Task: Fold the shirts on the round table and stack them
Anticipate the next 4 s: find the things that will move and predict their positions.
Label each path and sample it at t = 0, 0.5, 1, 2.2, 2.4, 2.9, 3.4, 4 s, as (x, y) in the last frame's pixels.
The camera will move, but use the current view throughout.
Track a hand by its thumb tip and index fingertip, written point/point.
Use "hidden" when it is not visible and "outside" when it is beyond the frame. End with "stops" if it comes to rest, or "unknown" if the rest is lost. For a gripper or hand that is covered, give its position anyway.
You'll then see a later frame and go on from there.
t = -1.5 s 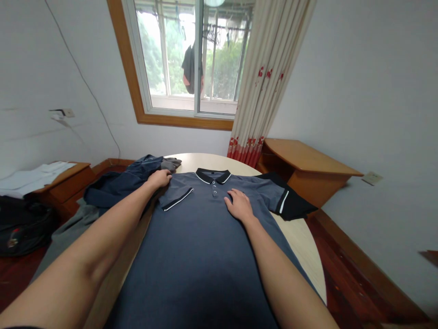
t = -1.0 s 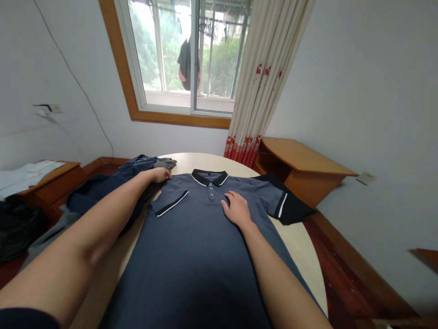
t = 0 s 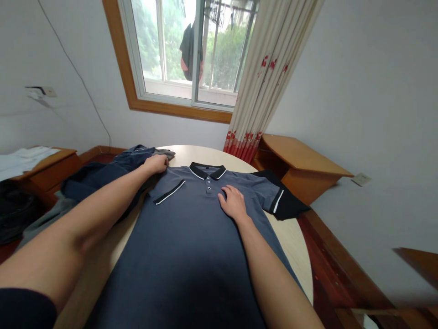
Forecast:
blue-gray polo shirt: (200, 229) (199, 234) (197, 232) (198, 224) (193, 223) (193, 223) (194, 223) (193, 230)
left hand: (166, 169)/(167, 167) (161, 179)/(164, 176) (159, 184)/(164, 183) (154, 197)/(159, 193) (151, 196)/(158, 192) (154, 197)/(163, 195) stops
right hand: (220, 194)/(221, 189) (220, 195)/(223, 188) (223, 194)/(223, 187) (161, 172)/(165, 168) (166, 170)/(166, 167) (173, 171)/(168, 169) (171, 170)/(168, 166) (177, 176)/(176, 169)

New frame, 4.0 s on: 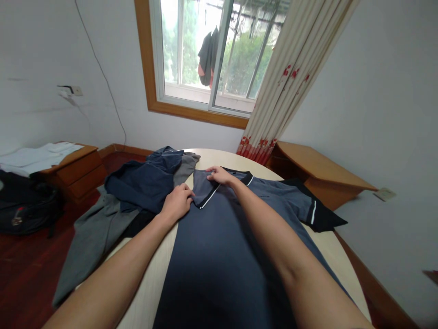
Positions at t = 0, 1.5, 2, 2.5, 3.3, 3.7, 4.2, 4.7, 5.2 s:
blue-gray polo shirt: (228, 236) (234, 236) (232, 237) (234, 237) (232, 237) (229, 232) (230, 232) (231, 233) (230, 227)
left hand: (191, 197)/(195, 198) (205, 203)/(205, 193) (208, 210)/(208, 198) (208, 210)/(208, 198) (209, 211)/(208, 199) (209, 212)/(210, 200) (209, 211)/(210, 199) (209, 208)/(208, 197) (213, 180)/(206, 172)
right hand: (208, 179)/(206, 172) (262, 179)/(261, 179) (297, 200)/(305, 202) (301, 195)/(304, 191) (269, 190)/(269, 186) (268, 185)/(266, 183) (264, 183)/(266, 178) (252, 188)/(258, 183) (243, 184)/(250, 179)

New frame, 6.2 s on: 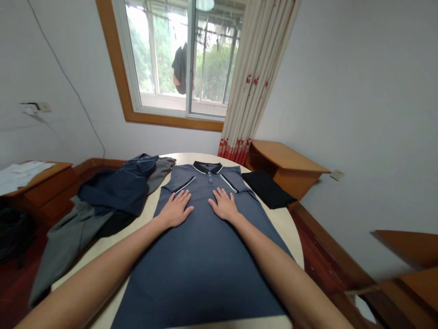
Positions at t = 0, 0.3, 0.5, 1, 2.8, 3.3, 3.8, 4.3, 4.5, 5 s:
blue-gray polo shirt: (205, 219) (207, 230) (207, 230) (207, 230) (225, 229) (223, 227) (220, 220) (219, 216) stops
left hand: (193, 208)/(191, 196) (189, 233)/(190, 217) (180, 243)/(181, 224) (164, 256)/(154, 238) unknown
right hand: (209, 200)/(214, 192) (223, 219)/(226, 207) (241, 226)/(244, 214) (225, 221)/(227, 213) (185, 250)/(171, 242) (200, 251)/(184, 248) (205, 248)/(197, 245) (204, 236)/(197, 231) (205, 236)/(197, 231) (205, 233)/(198, 229)

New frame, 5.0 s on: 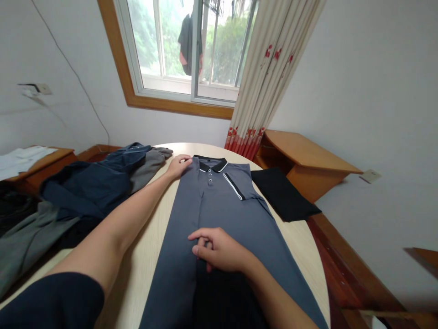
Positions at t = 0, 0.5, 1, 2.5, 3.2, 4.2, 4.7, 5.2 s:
blue-gray polo shirt: (218, 222) (216, 219) (209, 210) (207, 208) (205, 212) (201, 209) (199, 205) (197, 209)
left hand: (191, 160)/(192, 159) (202, 169)/(201, 163) (198, 160)/(195, 156) (190, 180)/(189, 170) (193, 240)/(194, 216) (245, 274)/(246, 267) (240, 267)/(257, 260) (231, 282)/(238, 278)
right hand: (192, 251)/(185, 242) (188, 245)/(184, 235) (172, 270)/(169, 254) (213, 221)/(210, 220) (252, 232)/(260, 232) (244, 229)/(235, 223) (232, 174)/(232, 175) (218, 168)/(219, 163)

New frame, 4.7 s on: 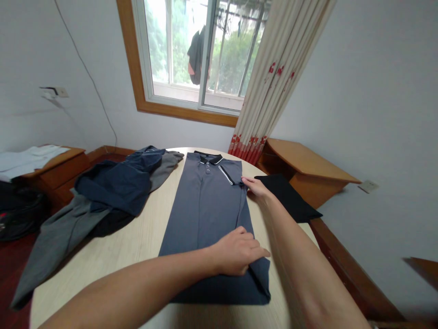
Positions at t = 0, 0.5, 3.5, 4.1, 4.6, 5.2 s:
blue-gray polo shirt: (210, 206) (210, 209) (207, 206) (202, 208) (203, 216) (206, 213)
left hand: (251, 261)/(266, 255) (245, 271)/(251, 268) (225, 294)/(218, 291) (203, 232)/(206, 218) (179, 272)/(196, 253) (170, 219)/(183, 213)
right hand: (240, 179)/(239, 179) (227, 172)/(227, 168) (225, 157)/(228, 157) (213, 227)/(212, 205) (231, 278)/(220, 245) (236, 210)/(228, 200)

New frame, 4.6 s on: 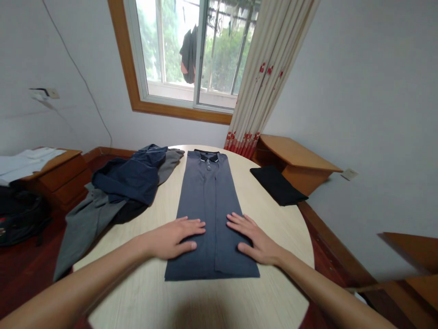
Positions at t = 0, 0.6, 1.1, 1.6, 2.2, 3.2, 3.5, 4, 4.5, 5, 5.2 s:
left hand: (194, 245)/(206, 231) (179, 207)/(190, 202) (184, 216)/(190, 219) (191, 197)/(185, 199) (186, 220)/(176, 211) (187, 176)/(184, 171) (188, 183)/(186, 176) (189, 185)/(191, 176) (191, 190)/(188, 179) (220, 230)/(221, 211) (208, 218)/(207, 202)
right hand: (236, 247)/(225, 224) (236, 197)/(229, 190) (237, 223)/(228, 219) (242, 197)/(241, 200) (235, 215)/(244, 206) (236, 180)/(233, 176) (231, 186)/(229, 180) (228, 186)/(228, 174) (220, 189)/(224, 180) (209, 203)/(208, 192) (212, 204)/(213, 194)

